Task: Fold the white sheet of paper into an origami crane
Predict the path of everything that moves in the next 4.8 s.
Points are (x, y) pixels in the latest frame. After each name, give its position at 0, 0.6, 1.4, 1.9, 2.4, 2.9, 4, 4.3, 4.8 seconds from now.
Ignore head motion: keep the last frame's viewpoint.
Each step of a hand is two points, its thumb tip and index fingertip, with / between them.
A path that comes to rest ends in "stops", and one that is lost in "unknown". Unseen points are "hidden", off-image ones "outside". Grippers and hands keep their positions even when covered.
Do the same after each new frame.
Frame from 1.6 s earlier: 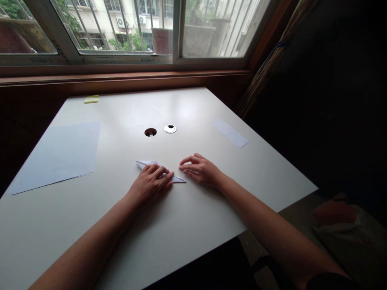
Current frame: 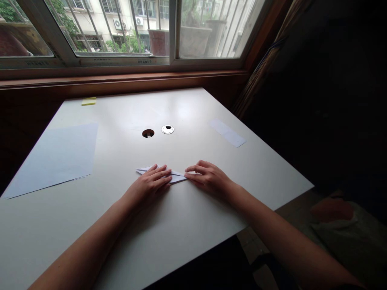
left hand: (167, 185)/(174, 180) (165, 182)/(169, 181) (161, 183)/(167, 183) (160, 179)/(166, 176) (163, 180)/(167, 178) (164, 178)/(166, 179) (166, 178)/(165, 180) (163, 179)/(165, 180) (162, 179)/(164, 181)
right hand: (192, 180)/(184, 177) (181, 178)/(181, 180) (183, 181)/(179, 181) (184, 180)/(182, 182) (184, 180)/(183, 182) (184, 181)/(182, 181) (185, 179)/(183, 182) stops

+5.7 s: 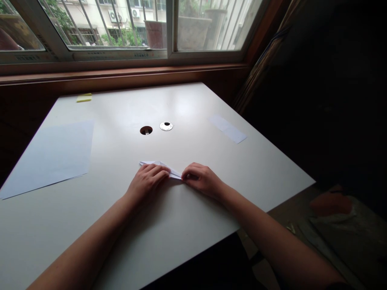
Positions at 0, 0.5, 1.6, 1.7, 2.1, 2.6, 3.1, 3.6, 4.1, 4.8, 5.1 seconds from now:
folded white origami paper: (163, 169) (163, 170) (164, 167) (164, 167) (165, 166) (169, 167) (168, 168) (171, 165) (173, 165) (180, 172) (180, 173)
left hand: (167, 178)/(169, 178) (168, 177)/(168, 178) (165, 173)/(166, 175) (164, 173)/(167, 174) (164, 173)/(168, 168) (163, 170)/(162, 158) (166, 176)/(160, 176) (163, 174)/(161, 174) (164, 175)/(164, 169) (162, 173)/(163, 173) (159, 174)/(159, 176)
right hand: (186, 179)/(183, 181) (180, 180)/(181, 181) (182, 180)/(176, 180) (182, 180)/(176, 180) (181, 178)/(177, 180) (179, 185)/(171, 184) (180, 186)/(167, 183) (183, 181)/(172, 180) (181, 176)/(173, 174) (174, 170)/(171, 169) (176, 171)/(173, 171)

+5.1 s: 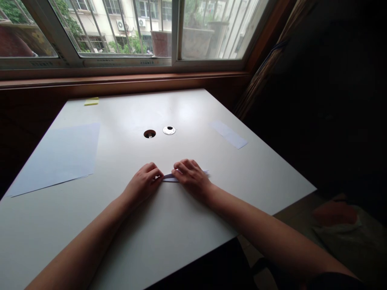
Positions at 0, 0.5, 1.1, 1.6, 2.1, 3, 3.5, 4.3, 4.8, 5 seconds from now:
folded white origami paper: (182, 176) (185, 177) (185, 178) (187, 178) (188, 179) (193, 173) stops
left hand: (162, 176)/(162, 179) (161, 179)/(162, 180) (161, 181)/(163, 183) (162, 183)/(171, 181) (161, 183)/(170, 182) (164, 191)/(178, 184) (167, 190)/(180, 185) (169, 192)/(181, 186) (168, 192)/(179, 188) (167, 193)/(179, 189)
right hand: (178, 174)/(175, 174) (182, 176)/(179, 176) (178, 187)/(172, 178) (181, 186)/(174, 179) (183, 186)/(175, 180) (192, 181)/(181, 180) stops

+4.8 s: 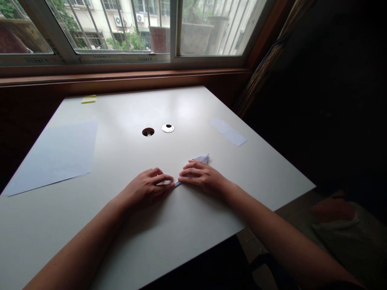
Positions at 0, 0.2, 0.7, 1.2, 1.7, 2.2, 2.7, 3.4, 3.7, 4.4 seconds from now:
folded white origami paper: (190, 171) (190, 171) (190, 172) (190, 171) (190, 172) (190, 172) (190, 172) (187, 174) (185, 177) (186, 177)
left hand: (167, 190)/(178, 186) (166, 191)/(178, 187) (164, 194)/(175, 192) (166, 194)/(179, 189) (167, 195)/(180, 187) (172, 194)/(182, 187) (173, 194)/(185, 184) (173, 185)/(174, 184) (168, 183)/(176, 179) (163, 178)/(175, 173)
right hand: (190, 180)/(179, 180) (190, 180)/(179, 181) (190, 180)/(179, 181) (190, 180)/(179, 181) (190, 180)/(180, 181) (190, 179)/(185, 176) (190, 179)/(184, 176) (189, 182)/(185, 173) (186, 184)/(180, 176) (188, 175)/(183, 173)

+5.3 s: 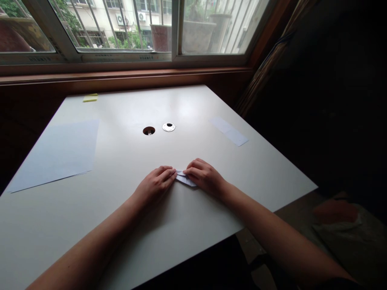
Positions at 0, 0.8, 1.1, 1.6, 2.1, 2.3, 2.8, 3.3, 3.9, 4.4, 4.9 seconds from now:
left hand: (169, 181)/(179, 175) (169, 181)/(180, 176) (170, 182)/(180, 175) (176, 191)/(182, 175) stops
right hand: (187, 175)/(185, 175) (193, 178)/(187, 175) (194, 177)/(184, 175) (194, 179)/(185, 175) (200, 176)/(194, 175) (199, 177)/(188, 171) (194, 181)/(183, 177) (195, 180)/(186, 175) (194, 180)/(184, 176) (199, 175)/(193, 172) (196, 179)/(188, 173)

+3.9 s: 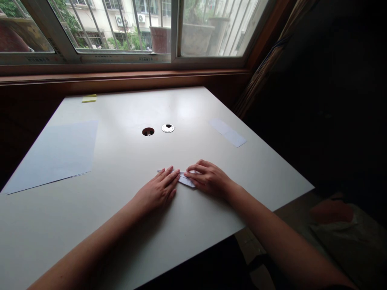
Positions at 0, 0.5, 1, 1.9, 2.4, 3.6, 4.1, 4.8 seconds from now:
folded white origami paper: (187, 180) (187, 179) (187, 178) (184, 175) (184, 177) (178, 174) (172, 168) (172, 168)
left hand: (175, 191)/(183, 176) (175, 191)/(183, 177) (175, 190)/(183, 176) (179, 195)/(181, 175) (175, 191)/(183, 185) (172, 186)/(180, 183) (168, 179)/(174, 175) (164, 169)/(162, 172)
right hand: (193, 181)/(184, 176) (198, 175)/(192, 173) (195, 180)/(187, 173) (191, 180)/(184, 173) (195, 175)/(185, 172) (185, 195)/(180, 176) (189, 181)/(177, 175) (189, 177)/(175, 173)

